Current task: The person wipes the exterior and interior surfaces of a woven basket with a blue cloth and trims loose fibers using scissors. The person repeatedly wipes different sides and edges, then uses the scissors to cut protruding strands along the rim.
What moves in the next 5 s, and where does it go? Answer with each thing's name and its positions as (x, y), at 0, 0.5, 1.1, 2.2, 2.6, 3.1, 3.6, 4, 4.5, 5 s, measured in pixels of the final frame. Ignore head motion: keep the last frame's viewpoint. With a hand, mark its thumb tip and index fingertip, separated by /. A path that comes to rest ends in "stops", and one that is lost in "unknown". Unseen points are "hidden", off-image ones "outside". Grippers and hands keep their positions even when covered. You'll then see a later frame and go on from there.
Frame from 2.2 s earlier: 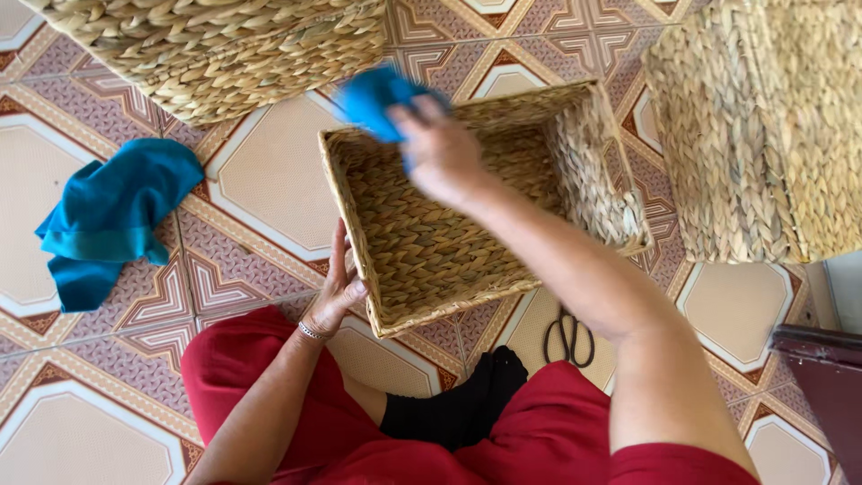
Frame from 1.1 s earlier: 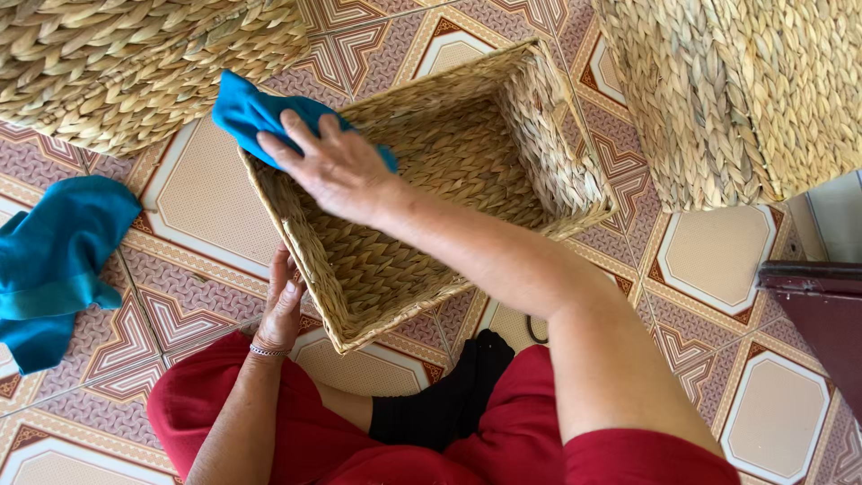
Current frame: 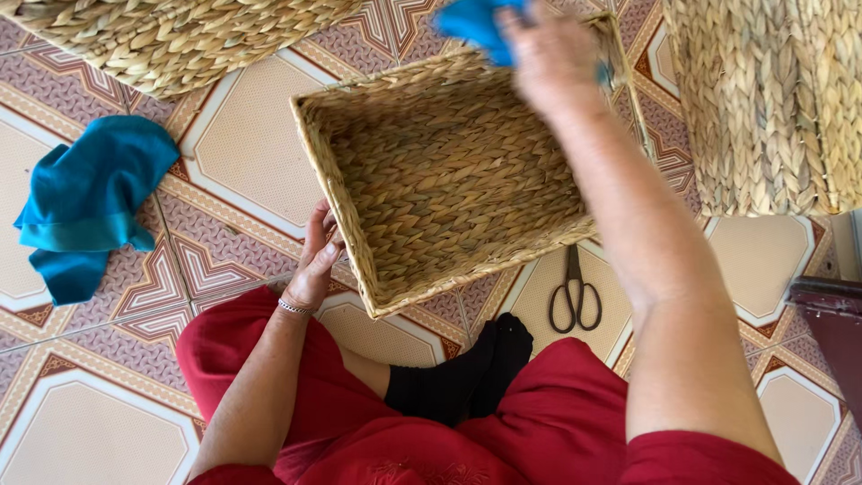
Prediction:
open rectangular woven basket: (465, 168) (465, 170) (459, 173) (465, 164) (469, 166) (464, 171) (481, 167) (464, 155) (428, 179) (393, 181)
small blue cloth: (488, 27) (457, 254) (462, 261) (486, 259) (583, 215) (543, 226) (513, 254) (733, 182) (660, 268) (639, 284)
black metal scissors: (574, 290) (574, 290) (574, 290) (574, 290) (574, 290) (574, 290) (574, 290) (574, 290) (574, 290) (597, 303)
left hand: (330, 249)/(329, 198) (331, 243)/(327, 201) (335, 248)/(323, 203) (439, 287)/(443, 281) (445, 292)/(443, 279) (442, 290)/(437, 284) (453, 284)/(451, 279) (447, 288)/(439, 276) (343, 281)/(336, 270) (375, 240)/(378, 229)
right hand: (506, 36)/outside (505, 269)/(479, 248) (495, 293)/(467, 266) (523, 291)/(491, 267) (603, 252)/(590, 218) (563, 262)/(551, 230) (522, 289)/(497, 266) (715, 227)/(738, 199) (614, 282)/(618, 275) (572, 307)/(588, 290)

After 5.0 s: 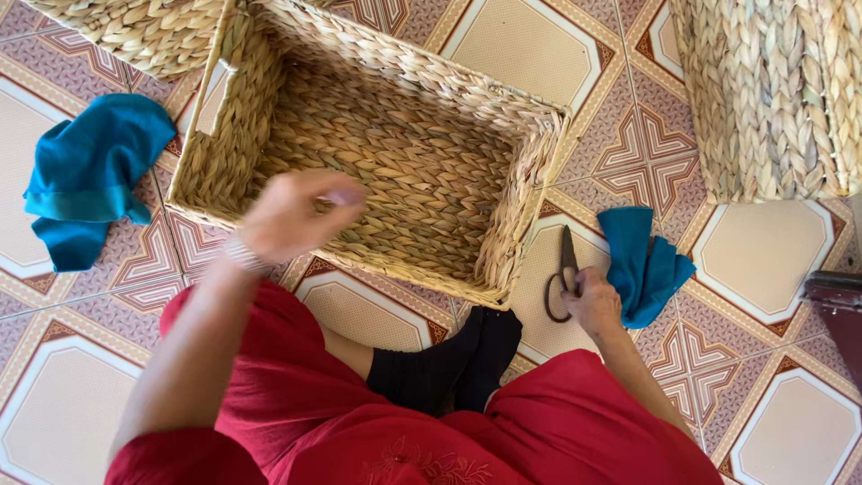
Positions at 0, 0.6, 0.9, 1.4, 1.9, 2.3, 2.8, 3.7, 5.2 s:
open rectangular woven basket: (370, 151) (355, 153) (351, 152) (350, 159) (350, 154) (351, 156) (351, 159) (352, 156) (359, 152)
black metal scissors: (566, 275) (642, 198) (543, 136) (508, 115) (498, 110) (497, 119) (491, 118) (512, 117) (495, 160)
left hand: (351, 210)/(355, 200) (447, 89)/(450, 104) (451, 98)/(451, 108) (448, 105)/(452, 110) (447, 104)/(450, 111) (446, 105)/(449, 111) (446, 106)/(448, 112) (442, 94)/(442, 105) (434, 149)/(426, 137)
right hand: (564, 296)/(581, 279) (645, 213)/(634, 194) (545, 152)/(528, 148) (496, 117)/(533, 147) (474, 109)/(506, 139) (477, 123)/(506, 146) (472, 121)/(501, 145) (499, 126)/(511, 138) (462, 178)/(492, 163)

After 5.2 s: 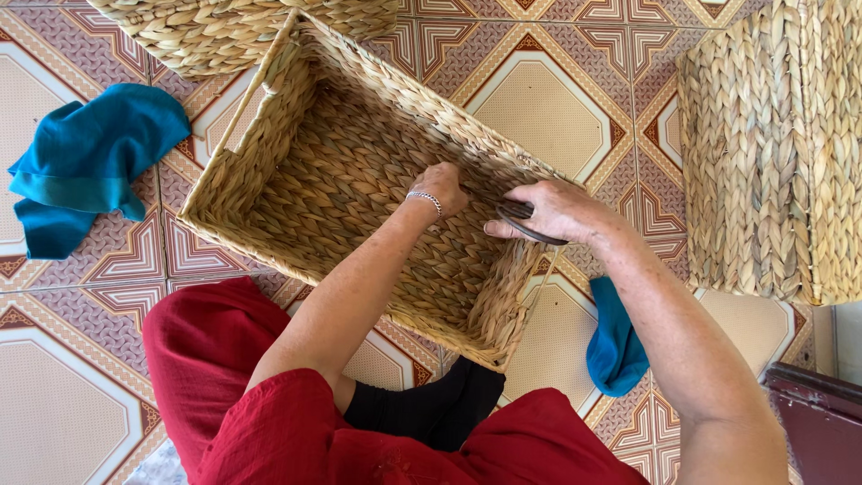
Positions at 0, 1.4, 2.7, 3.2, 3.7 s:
open rectangular woven basket: (384, 189) (385, 209) (386, 209) (389, 199) (399, 182)
black metal scissors: (525, 224) (441, 107) (441, 116) (536, 111) (520, 117)
left hand: (455, 197)/(448, 184) (384, 80)/(389, 86) (389, 98)/(391, 100) (266, 220)/(216, 185) (341, 258)/(238, 224)
right hand: (488, 233)/(514, 221) (417, 111)/(436, 125) (418, 128)/(442, 137) (510, 126)/(524, 104) (498, 130)/(512, 125)

